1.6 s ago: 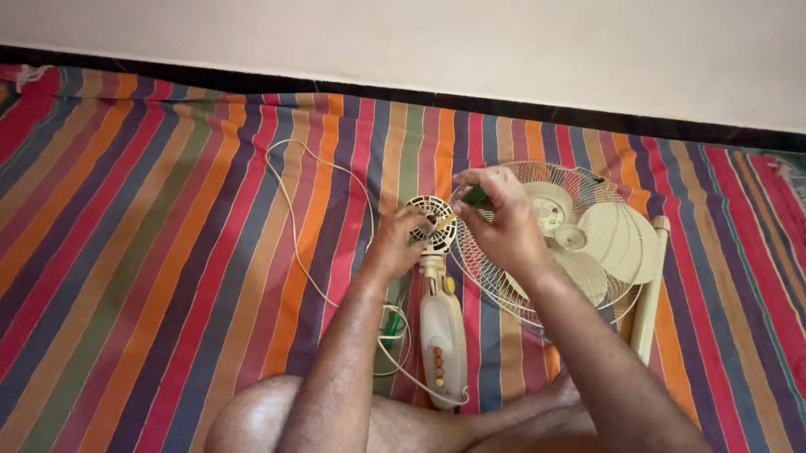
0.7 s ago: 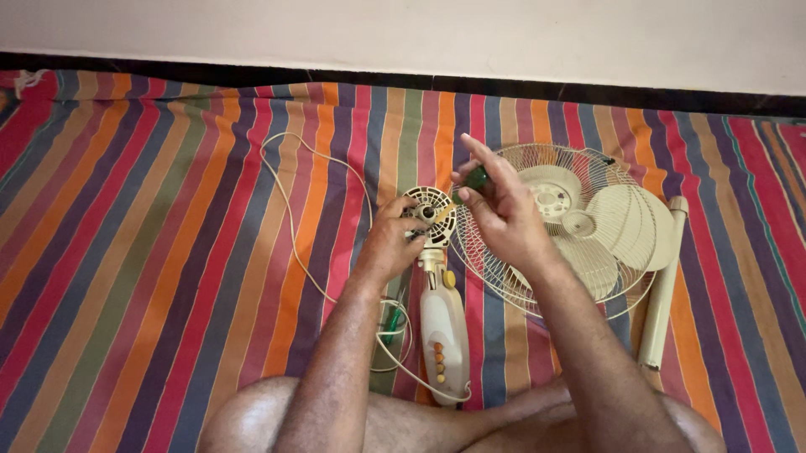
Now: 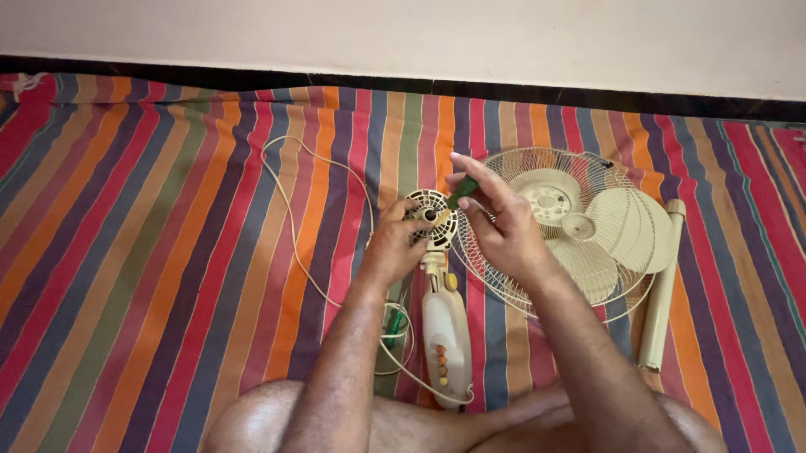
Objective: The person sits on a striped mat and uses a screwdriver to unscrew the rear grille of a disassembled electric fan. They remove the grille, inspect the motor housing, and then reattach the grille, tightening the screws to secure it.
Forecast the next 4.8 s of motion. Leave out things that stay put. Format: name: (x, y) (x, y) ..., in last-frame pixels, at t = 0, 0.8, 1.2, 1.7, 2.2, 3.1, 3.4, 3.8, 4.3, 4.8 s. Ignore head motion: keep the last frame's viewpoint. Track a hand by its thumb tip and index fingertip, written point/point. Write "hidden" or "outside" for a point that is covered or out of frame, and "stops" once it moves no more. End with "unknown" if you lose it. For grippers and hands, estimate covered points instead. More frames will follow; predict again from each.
right hand: (460, 204)/(456, 155) (461, 201)/(456, 171) (456, 197)/(462, 165) (462, 199)/(458, 168) (456, 204)/(456, 172) (454, 202)/(463, 170) (461, 201)/(463, 173) (449, 207)/(461, 175) (456, 204)/(458, 173) (468, 198)/(476, 172)

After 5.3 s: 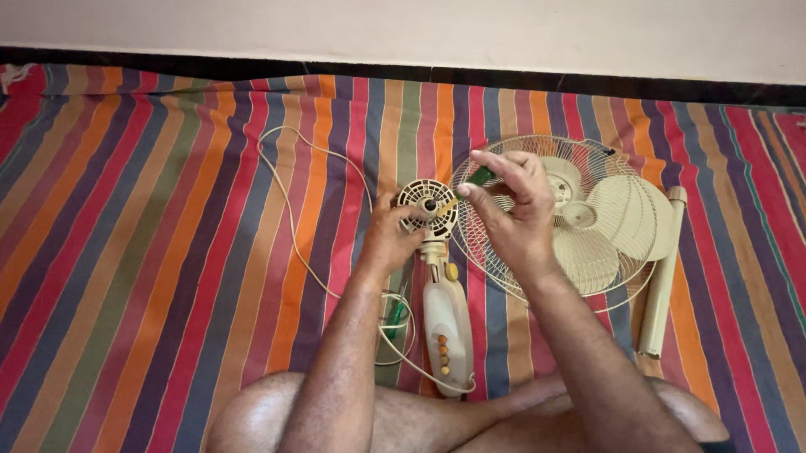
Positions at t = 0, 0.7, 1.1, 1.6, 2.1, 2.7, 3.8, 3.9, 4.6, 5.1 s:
green-handled screwdriver with yellow shaft: (465, 190) (462, 195) (469, 190) (456, 198) (458, 197) (459, 198) (458, 195) (457, 195) (457, 200) (483, 185)
right hand: (461, 190)/(472, 156) (470, 187)/(480, 164) (480, 180)/(479, 156) (456, 195)/(462, 170) (459, 189)/(462, 166) (457, 188)/(466, 166) (467, 193)/(459, 167) (464, 192)/(457, 165) (466, 198)/(457, 177) (494, 185)/(490, 159)

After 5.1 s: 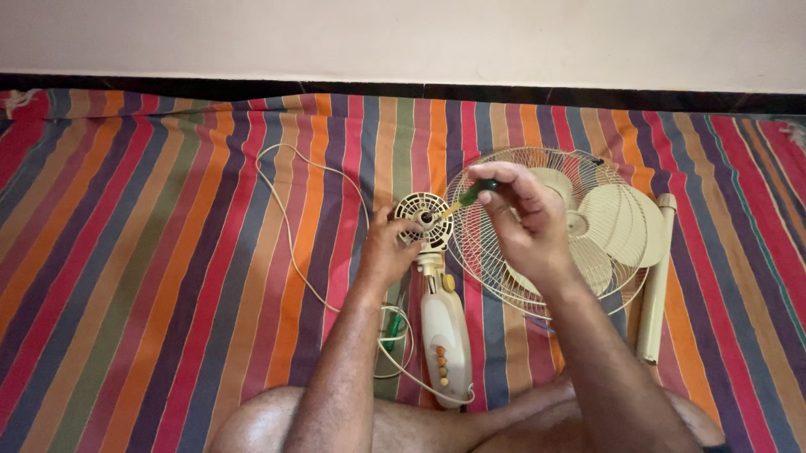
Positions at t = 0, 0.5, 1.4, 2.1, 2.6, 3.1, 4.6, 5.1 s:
green-handled screwdriver with yellow shaft: (469, 196) (547, 208) (560, 205) (473, 192) (457, 205) (453, 205) (447, 204) (433, 207)
left hand: (424, 246)/(420, 233) (420, 245)/(424, 231) (420, 244)/(412, 221) (418, 246)/(405, 205) (419, 241)/(407, 202) (418, 242)/(406, 200) (420, 241)/(409, 211) (418, 242)/(422, 225)
right hand: (479, 195)/(474, 171) (566, 187)/(577, 165) (589, 184)/(603, 169) (486, 178)/(493, 154) (469, 195)/(477, 172) (466, 196)/(472, 175) (456, 200)/(457, 167) (433, 204)/(436, 177)

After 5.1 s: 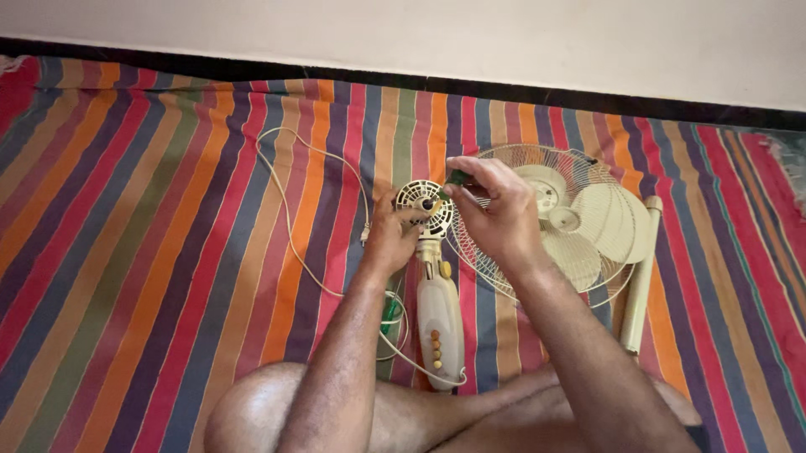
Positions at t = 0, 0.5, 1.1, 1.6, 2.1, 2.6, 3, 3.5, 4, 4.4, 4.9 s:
green-handled screwdriver with yellow shaft: (447, 191) (444, 186) (442, 194) (440, 191) (438, 192) (444, 189) (441, 196) (448, 188) (436, 203) (443, 191) (442, 201)
left hand: (420, 230)/(425, 213) (420, 230)/(423, 212) (426, 225)/(422, 212) (435, 211)/(432, 197) (437, 232)/(432, 205) (429, 229)/(434, 207) (432, 221)/(430, 212) stops
right hand: (447, 188)/(452, 162) (442, 174)/(452, 153) (445, 178)/(439, 168) (450, 191)/(441, 181) (443, 190)/(439, 188) (444, 189)/(446, 188) (443, 190)/(463, 187) (445, 189)/(452, 186) (433, 186)/(461, 189) (443, 191)/(451, 187) (437, 184)/(464, 186)

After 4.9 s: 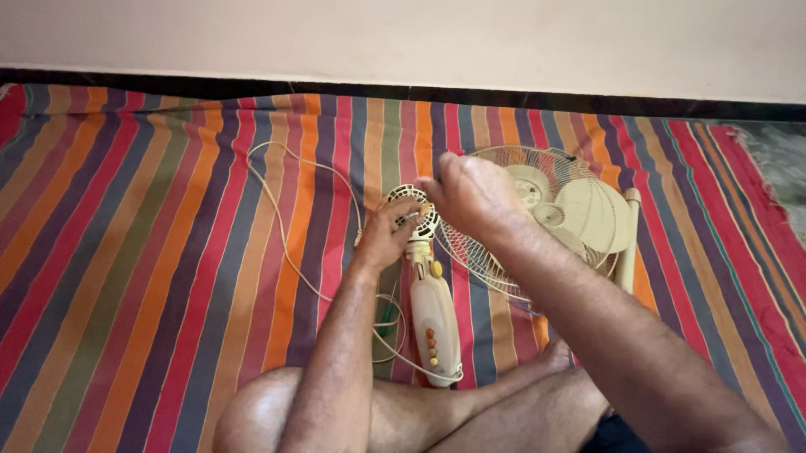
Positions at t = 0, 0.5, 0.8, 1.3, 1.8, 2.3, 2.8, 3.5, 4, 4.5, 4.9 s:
right hand: (423, 183)/(449, 183) (421, 183)/(443, 184) (423, 189)/(440, 176) (429, 185)/(436, 182) (429, 189)/(429, 173) (416, 178)/(443, 172) (435, 183)/(448, 177) (422, 181)/(433, 174) (415, 192)/(427, 164) (431, 183)/(445, 179) (423, 190)/(440, 165)

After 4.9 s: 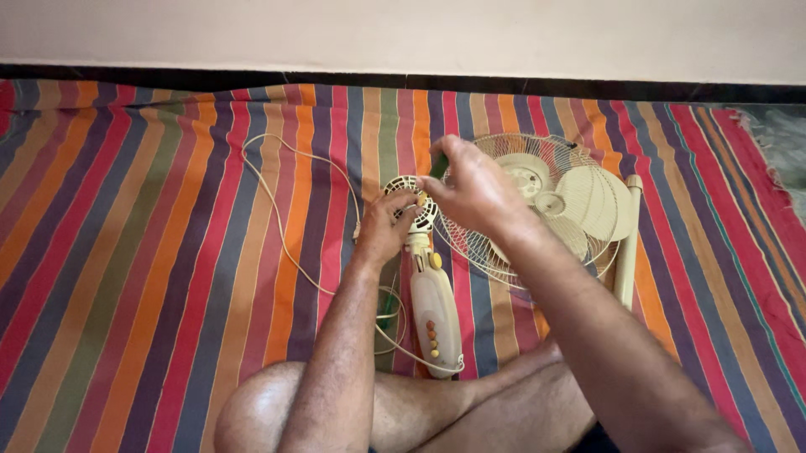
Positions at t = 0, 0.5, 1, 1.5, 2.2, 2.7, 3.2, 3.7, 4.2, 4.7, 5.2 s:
green-handled screwdriver with yellow shaft: (433, 175) (431, 183) (431, 182) (428, 184) (431, 178) (464, 160) (468, 161) (463, 166) (448, 162) (439, 161) (435, 162)
left hand: (420, 209)/(419, 199) (420, 208)/(421, 197) (424, 206)/(424, 192) (423, 207)/(424, 200) (423, 210)/(422, 190) (411, 206)/(412, 182) (419, 213)/(413, 196) stops
right hand: (423, 181)/(440, 156) (431, 174)/(432, 154) (425, 171)/(445, 163) (424, 177)/(423, 154) (425, 178)/(428, 152) (473, 151)/(480, 122) (482, 150)/(487, 129) (472, 157)/(478, 132) (456, 153)/(452, 123) (438, 151)/(433, 123) (440, 149)/(434, 127)

